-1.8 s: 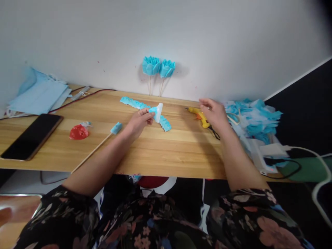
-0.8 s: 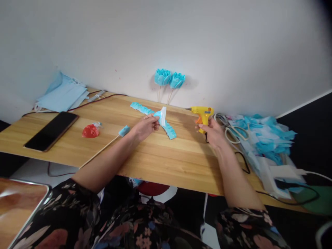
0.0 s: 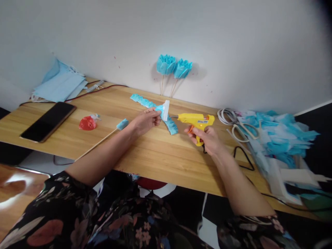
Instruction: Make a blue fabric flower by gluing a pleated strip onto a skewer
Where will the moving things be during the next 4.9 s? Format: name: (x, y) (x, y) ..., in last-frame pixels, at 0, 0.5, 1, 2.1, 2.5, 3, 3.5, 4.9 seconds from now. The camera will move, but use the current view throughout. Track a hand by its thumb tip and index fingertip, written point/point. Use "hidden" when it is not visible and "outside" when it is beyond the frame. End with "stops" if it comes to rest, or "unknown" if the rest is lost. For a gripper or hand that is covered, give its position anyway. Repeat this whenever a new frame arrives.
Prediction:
yellow hot glue gun: (198, 122) (192, 123) (191, 124) (193, 123) (195, 122) (197, 121) (196, 122) (201, 120)
small folded blue and white fabric piece: (164, 110) (166, 112) (166, 113) (167, 114) stops

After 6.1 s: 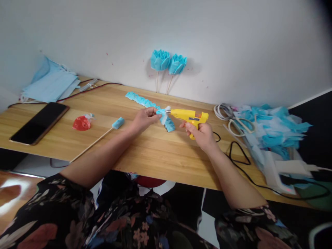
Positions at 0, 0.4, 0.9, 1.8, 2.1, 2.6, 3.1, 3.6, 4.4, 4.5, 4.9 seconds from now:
left hand: (162, 116)/(159, 117) (162, 115)/(159, 116) (160, 112)/(156, 116) (162, 112)/(155, 118) (162, 112)/(155, 118) (160, 109)/(153, 116) stops
right hand: (183, 123)/(181, 127) (183, 123)/(181, 128) (185, 123)/(181, 127) (185, 122)/(187, 130) (186, 122)/(188, 130) (185, 124)/(184, 128) stops

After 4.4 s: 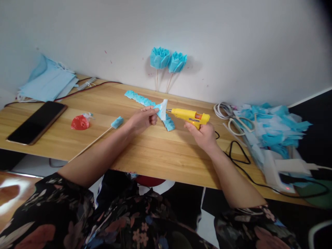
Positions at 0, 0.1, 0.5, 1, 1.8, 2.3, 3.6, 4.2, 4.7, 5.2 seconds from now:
yellow hot glue gun: (192, 117) (193, 117) (193, 118) (192, 118) (192, 118) (192, 118) (189, 121) (207, 111) (206, 113) hidden
right hand: (186, 123)/(186, 129) (187, 123)/(187, 129) (186, 124)/(185, 128) (186, 124)/(188, 129) (185, 124)/(186, 127) (185, 125)/(185, 127) (182, 126)/(178, 122) (198, 116)/(193, 118) (203, 114)/(204, 120) unknown

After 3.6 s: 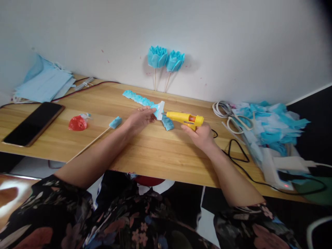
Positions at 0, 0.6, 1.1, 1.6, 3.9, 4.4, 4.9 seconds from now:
yellow hot glue gun: (187, 120) (205, 110) (206, 112) hidden (201, 112) stops
right hand: (180, 125)/(177, 121) (196, 115)/(192, 117) (201, 113)/(203, 119) unknown

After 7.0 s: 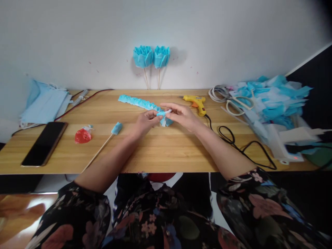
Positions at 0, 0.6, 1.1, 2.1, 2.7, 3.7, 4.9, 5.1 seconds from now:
left hand: (166, 116)/(159, 120) (167, 117)/(161, 120) (163, 112)/(163, 116) (166, 116)/(162, 117) (160, 113)/(157, 115) (164, 112)/(163, 111) (161, 113)/(157, 116) (162, 113)/(158, 117)
right hand: (165, 115)/(159, 106) (165, 119)/(157, 106) (168, 117)/(159, 106) (166, 118)/(159, 106) (168, 107)/(163, 101) (166, 111)/(167, 112) (173, 100)/(175, 112) (168, 106)/(166, 104)

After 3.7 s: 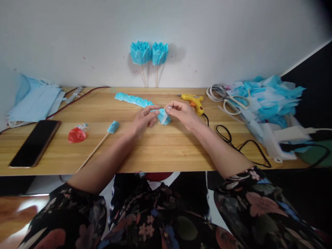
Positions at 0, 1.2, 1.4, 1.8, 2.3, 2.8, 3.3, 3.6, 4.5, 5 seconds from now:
left hand: (162, 110)/(161, 110) (159, 111)/(155, 115) (160, 111)/(156, 115) (160, 113)/(157, 117) (161, 114)/(158, 116) (162, 116)/(159, 118) (161, 113)/(157, 117) (160, 112)/(156, 116) (160, 109)/(156, 115) (160, 109)/(156, 114)
right hand: (164, 110)/(165, 111) (171, 99)/(173, 110) (166, 104)/(164, 102) (164, 110)/(162, 110) (165, 107)/(164, 111) (163, 113)/(164, 113) (164, 110)/(161, 112) (164, 111)/(160, 112) (165, 112)/(157, 113) (169, 112)/(157, 112)

